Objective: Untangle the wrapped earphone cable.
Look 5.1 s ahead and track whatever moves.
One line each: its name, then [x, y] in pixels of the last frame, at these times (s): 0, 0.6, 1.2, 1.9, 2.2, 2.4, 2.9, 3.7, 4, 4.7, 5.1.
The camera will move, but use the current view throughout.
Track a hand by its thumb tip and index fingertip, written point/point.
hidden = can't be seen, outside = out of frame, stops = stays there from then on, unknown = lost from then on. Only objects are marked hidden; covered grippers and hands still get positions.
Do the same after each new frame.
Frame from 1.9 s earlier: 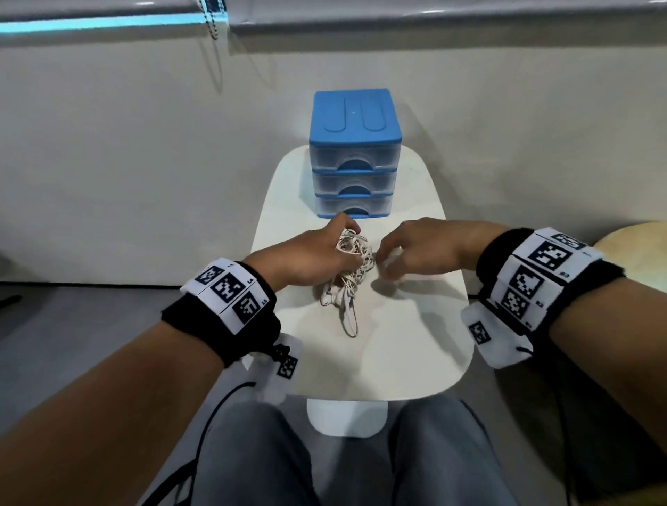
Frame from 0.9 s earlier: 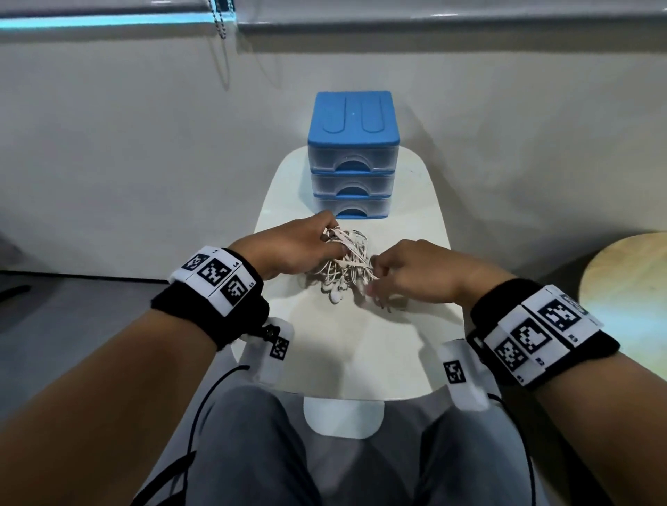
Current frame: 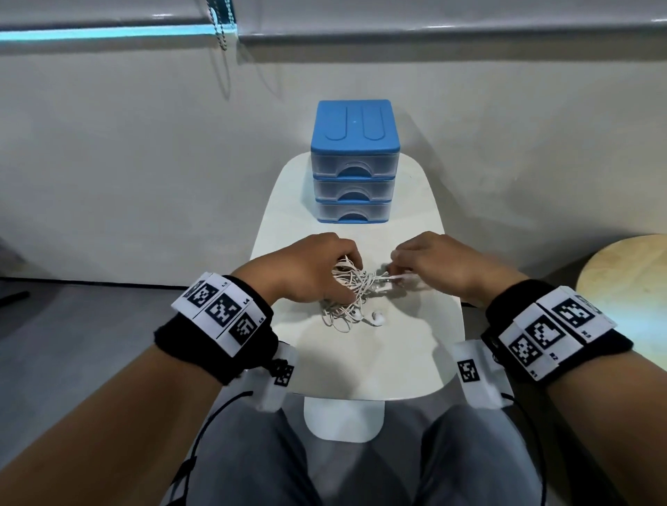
tangled white earphones: [353, 291] [356, 302] [358, 320] [350, 329] [354, 327] [354, 320] [352, 312] [367, 306] [351, 290] [355, 309] [353, 309]
left hand: [353, 299]/[359, 270] [382, 289]/[351, 285] [359, 304]/[372, 298] [351, 290]/[359, 306] [367, 301]/[365, 303] [368, 294]/[360, 288] [367, 257]/[367, 255] [354, 297]/[346, 288] [354, 285]/[343, 266] [341, 299]/[354, 293] [344, 285]/[349, 290]
right hand: [395, 259]/[397, 282] [389, 282]/[388, 283] [383, 308]/[395, 307] [383, 305]/[384, 309] [383, 306]/[385, 309] [376, 279]/[373, 269] [362, 283]/[363, 274] [389, 264]/[393, 258] [388, 273]/[399, 267] [383, 290]/[376, 289] [377, 295]/[374, 292]

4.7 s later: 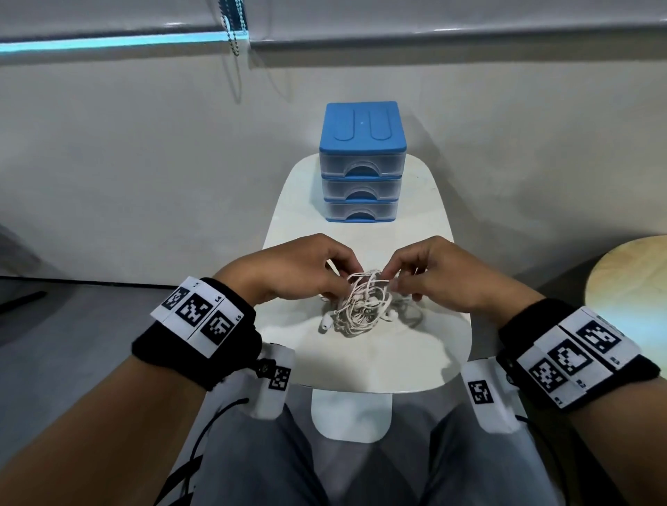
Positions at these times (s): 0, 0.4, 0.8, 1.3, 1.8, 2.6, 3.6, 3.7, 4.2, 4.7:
tangled white earphones: [363, 304] [361, 304] [359, 310] [359, 312] [360, 311] [360, 313] [373, 299] [369, 301] [397, 295] [380, 307]
left hand: [349, 294]/[362, 288] [352, 280]/[356, 286] [336, 282]/[364, 289] [354, 294]/[356, 294] [341, 295]/[353, 292] [343, 287]/[353, 293] [355, 213]/[357, 184] [356, 217]/[356, 188] [386, 292]/[387, 271] [390, 290]/[386, 273]
right hand: [390, 286]/[383, 284] [384, 290]/[381, 287] [380, 295]/[381, 297] [375, 292]/[376, 293] [382, 290]/[381, 294] [373, 292]/[370, 293] [352, 229]/[356, 240] [363, 211]/[372, 235] [427, 169]/[443, 188] [395, 274]/[401, 279]

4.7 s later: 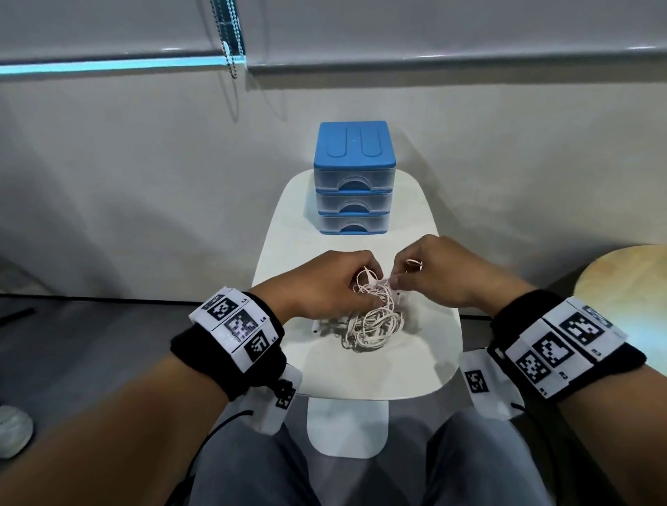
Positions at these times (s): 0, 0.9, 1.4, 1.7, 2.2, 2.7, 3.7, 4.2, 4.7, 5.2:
tangled white earphones: [373, 315] [368, 339] [368, 349] [376, 320] [379, 327] [368, 306] [362, 314] [412, 311] [351, 298] [347, 305]
left hand: [383, 299]/[379, 282] [351, 292]/[376, 284] [374, 322]/[385, 301] [359, 293]/[378, 269] [368, 303]/[387, 270] [363, 279]/[368, 255] [371, 271]/[370, 242] [396, 291]/[409, 264] [364, 271]/[344, 269] [348, 280]/[339, 280]
right hand: [388, 283]/[393, 288] [382, 311]/[386, 314] [384, 315]/[383, 320] [379, 284]/[383, 287] [394, 297]/[393, 300] [381, 274]/[381, 283] [382, 282]/[388, 288] [373, 223]/[382, 236] [368, 233]/[390, 245] [394, 264]/[430, 273]

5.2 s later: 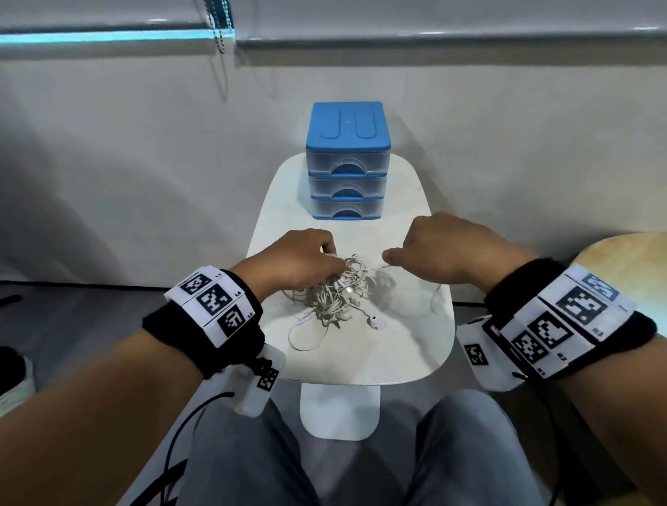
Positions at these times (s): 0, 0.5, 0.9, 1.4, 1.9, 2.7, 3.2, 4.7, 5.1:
tangled white earphones: [339, 291] [342, 300] [345, 304] [354, 295] [382, 231] [367, 296] [366, 304] [373, 281] [369, 289]
left hand: [340, 265]/[331, 266] [357, 261]/[339, 271] [320, 263]/[337, 264] [341, 292]/[343, 305] [338, 232]/[362, 229] [340, 272]/[350, 259] [342, 291]/[347, 303] [365, 261]/[360, 252] [366, 275]/[361, 256]
right hand: [387, 249]/[423, 258] [367, 268]/[381, 281] [368, 279]/[368, 285] [373, 281]/[378, 289] [394, 245]/[386, 240] [383, 281]/[378, 279] [380, 284]/[379, 287] [386, 269]/[391, 248] [377, 270]/[387, 251]

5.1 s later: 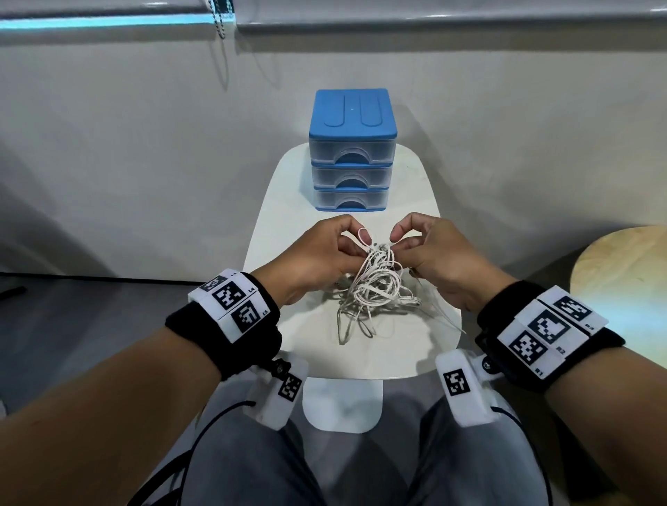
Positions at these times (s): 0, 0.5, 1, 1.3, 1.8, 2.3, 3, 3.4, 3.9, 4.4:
tangled white earphones: [374, 282] [373, 281] [375, 276] [379, 278] [382, 280] [374, 281] [372, 272] [347, 262] [348, 285] [358, 287]
left hand: [371, 267]/[366, 248] [368, 261]/[364, 268] [378, 257]/[371, 249] [381, 257]/[376, 253] [384, 256]/[379, 260] [369, 245]/[364, 245] [366, 261]/[360, 260] [353, 238]/[342, 235] [376, 277]/[380, 230] [366, 269]/[367, 248]
right hand: [382, 263]/[392, 243] [383, 264]/[390, 243] [392, 263]/[389, 238] [393, 258]/[394, 236] [394, 263]/[397, 239] [405, 232]/[396, 218] [356, 148]/[380, 182] [400, 174]/[407, 136] [383, 237]/[391, 246] [402, 248]/[417, 257]

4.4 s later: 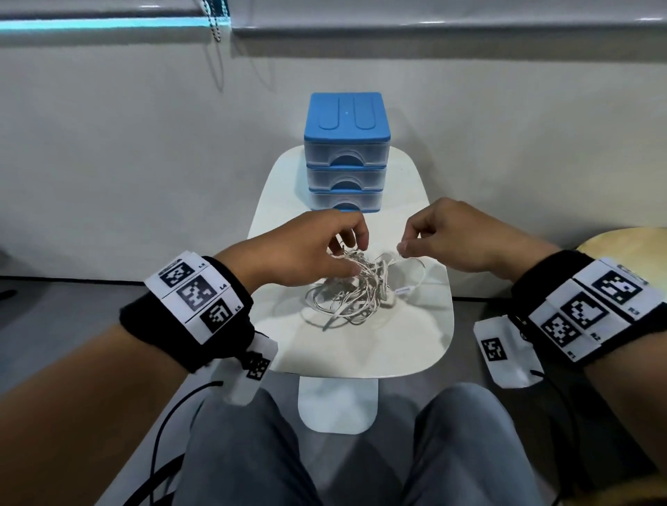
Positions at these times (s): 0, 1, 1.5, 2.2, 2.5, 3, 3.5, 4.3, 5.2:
tangled white earphones: [353, 287] [358, 302] [357, 305] [349, 292] [337, 279] [349, 274] [344, 274] [342, 269] [333, 283]
left hand: [361, 269]/[362, 249] [376, 277]/[370, 276] [372, 284]/[371, 287] [372, 255]/[370, 256] [352, 212]/[349, 216] [372, 257]/[373, 254] [366, 260]/[371, 250] [362, 281]/[354, 252] [342, 265]/[354, 264]
right hand: [396, 249]/[411, 257] [396, 268]/[398, 269] [378, 268]/[385, 273] [369, 248]/[364, 229] [385, 258]/[378, 257] [370, 166]/[367, 189] [403, 160]/[403, 175] [359, 230]/[368, 238] [359, 261]/[353, 260]

